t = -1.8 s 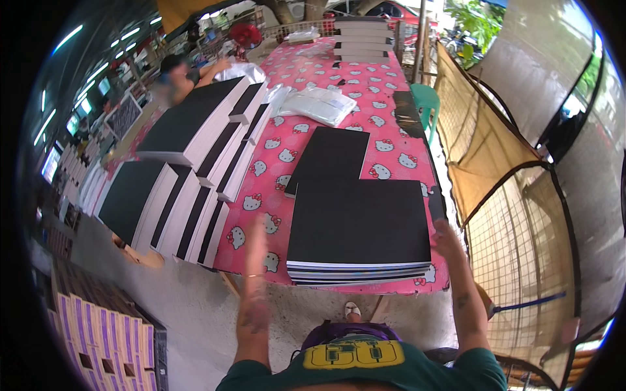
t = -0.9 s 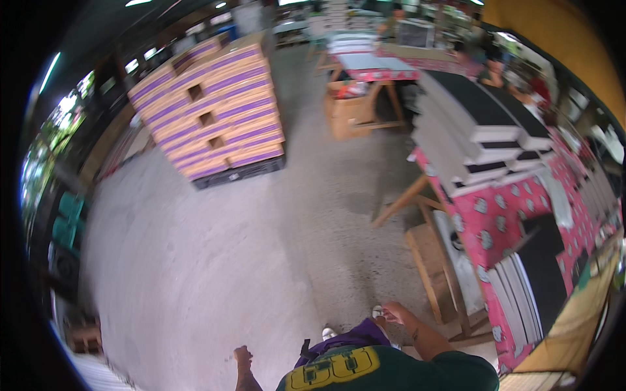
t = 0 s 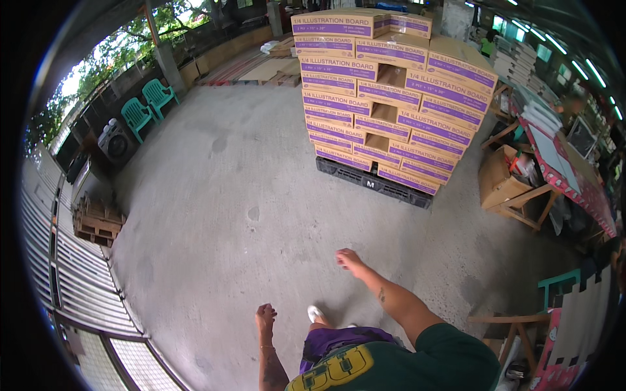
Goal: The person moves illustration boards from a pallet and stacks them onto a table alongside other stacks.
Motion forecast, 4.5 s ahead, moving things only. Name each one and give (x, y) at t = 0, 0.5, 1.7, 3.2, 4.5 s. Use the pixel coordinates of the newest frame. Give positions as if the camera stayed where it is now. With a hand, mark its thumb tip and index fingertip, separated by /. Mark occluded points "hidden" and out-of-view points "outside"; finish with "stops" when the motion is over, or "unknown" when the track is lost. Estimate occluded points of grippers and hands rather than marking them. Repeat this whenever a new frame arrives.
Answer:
left hand: (269, 306)/(272, 306) (221, 247)/(222, 253) (240, 136)/(240, 140) (266, 71)/(265, 73) (305, 40)/(304, 42)
right hand: (336, 255)/(336, 256) (380, 186)/(388, 189) (418, 37)/(427, 36) (310, 72)/(311, 76) (335, 45)/(335, 47)

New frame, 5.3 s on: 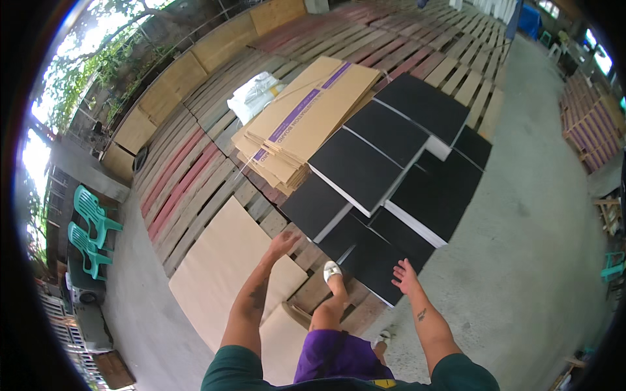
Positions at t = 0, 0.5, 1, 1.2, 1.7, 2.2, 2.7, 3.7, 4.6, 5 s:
stack of black illustration boards: (355, 170) (352, 166) (340, 226) (331, 237) (322, 306) outside outside hidden hidden hidden
left hand: (300, 236)/(293, 235) (314, 155)/(311, 161) (293, 219)/(303, 225) (289, 231)/(301, 234) (266, 322)/(279, 317) outside outside unknown
right hand: (407, 258)/(399, 261) (388, 200)/(378, 201) (385, 238)/(375, 239) (380, 246)/(369, 249) (375, 274)/(362, 278) (330, 376)/(327, 377) outside unknown

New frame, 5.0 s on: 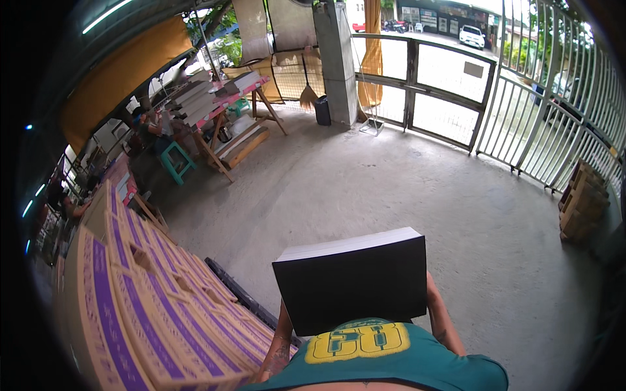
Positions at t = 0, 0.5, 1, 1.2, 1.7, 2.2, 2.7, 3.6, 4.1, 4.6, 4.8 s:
stack of black illustration boards: (352, 282) (318, 161) (285, 120) (280, 111) (269, 92) (250, 73) (238, 66) (237, 67) (237, 67) hidden hidden
right hand: (413, 272)/(409, 267) (358, 162)/(355, 162) (318, 126)/(318, 129) (310, 117)/(311, 120) (288, 93)/(288, 96) (268, 73)/(267, 77) (257, 72)/(257, 75) (271, 77)/(272, 78) (252, 121)/(254, 123) (248, 159)/(249, 161) (258, 177)/(259, 177)

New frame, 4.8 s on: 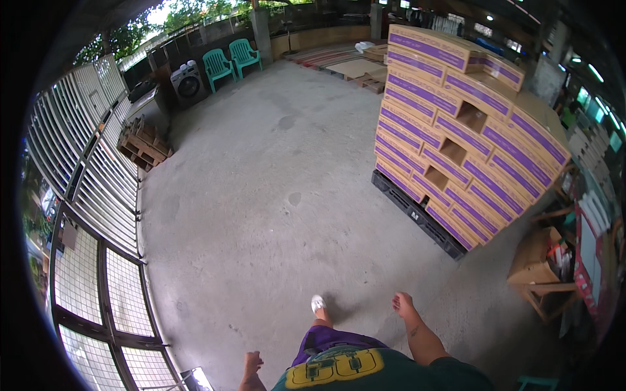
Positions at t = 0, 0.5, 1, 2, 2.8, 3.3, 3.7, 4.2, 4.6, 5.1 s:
left hand: (258, 352)/(260, 356) (265, 207)/(264, 211) (278, 164)/(276, 170) (346, 89)/(344, 92) (382, 65)/(381, 68) (382, 66)/(380, 68) (390, 57)/(389, 60) (396, 51)/(393, 56) (390, 52)/(388, 57) (382, 59)/(384, 64)
right hand: (396, 294)/(395, 296) (366, 244)/(365, 247) (361, 166)/(361, 168) (386, 114)/(385, 116) (408, 87)/(408, 90) (421, 72)/(421, 73) (421, 70)/(421, 72) (419, 62)/(419, 63) (406, 56)/(407, 59) (400, 60)/(399, 62)

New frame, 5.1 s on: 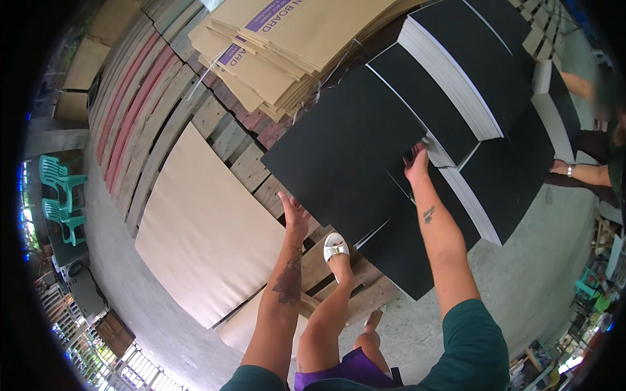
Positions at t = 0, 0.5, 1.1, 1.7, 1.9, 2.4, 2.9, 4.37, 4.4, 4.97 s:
stack of black illustration boards: (342, 147) (309, 141) (312, 177) (310, 204) (310, 255) outside outside outside outside outside
left hand: (279, 192)/(298, 190) (257, 182)/(274, 178) (256, 202)/(268, 197) (264, 252)/(275, 246) (263, 275)/(274, 268) outside outside outside outside outside
right hand: (419, 139)/(410, 133) (403, 124)/(396, 125) (382, 151)/(372, 160) (367, 155)/(354, 164) (376, 195)/(359, 203) outside/(390, 388) outside outside outside outside

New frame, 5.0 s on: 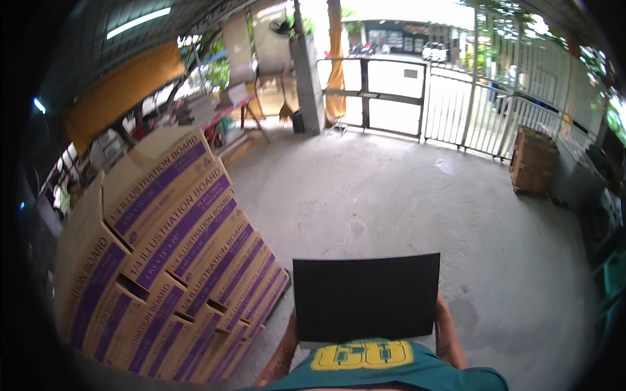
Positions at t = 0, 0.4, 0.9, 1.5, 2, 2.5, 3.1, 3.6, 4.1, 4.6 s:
stack of black illustration boards: (366, 298) (348, 207) (317, 154) (291, 124) (285, 109) (280, 99) (274, 91) (264, 83) (250, 86) (235, 91)
left hand: (308, 302)/(317, 299) (299, 221)/(305, 220) (286, 161)/(288, 162) (263, 129)/(268, 134) (268, 112)/(269, 117) (266, 102)/(268, 106) (264, 92)/(265, 94) (258, 85)/(256, 87) (248, 87)/(246, 89) (240, 89)/(237, 93)
right hand: (423, 289)/(418, 286) (389, 198)/(385, 199) (344, 145)/(342, 147) (311, 119)/(309, 122) (300, 104)/(299, 107) (297, 91)/(294, 96) (287, 86)/(287, 90) (274, 77)/(274, 80) (256, 82)/(255, 85) (235, 88)/(231, 91)

